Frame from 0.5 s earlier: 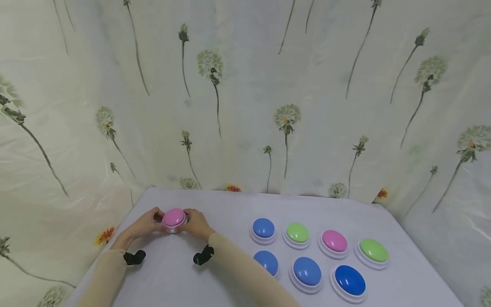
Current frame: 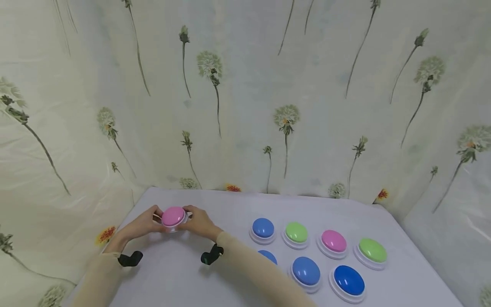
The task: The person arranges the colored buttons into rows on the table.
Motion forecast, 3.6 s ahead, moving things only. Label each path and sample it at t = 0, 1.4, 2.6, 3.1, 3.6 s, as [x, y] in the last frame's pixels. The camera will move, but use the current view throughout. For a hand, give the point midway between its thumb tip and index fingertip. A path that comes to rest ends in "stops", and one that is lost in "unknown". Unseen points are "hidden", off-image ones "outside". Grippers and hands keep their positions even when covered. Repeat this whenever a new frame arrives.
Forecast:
pink button with white base: [174, 218] [263, 244] outside outside [398, 304]
left hand: [179, 221] [265, 246] outside unknown
right hand: [190, 216] [278, 243] unknown

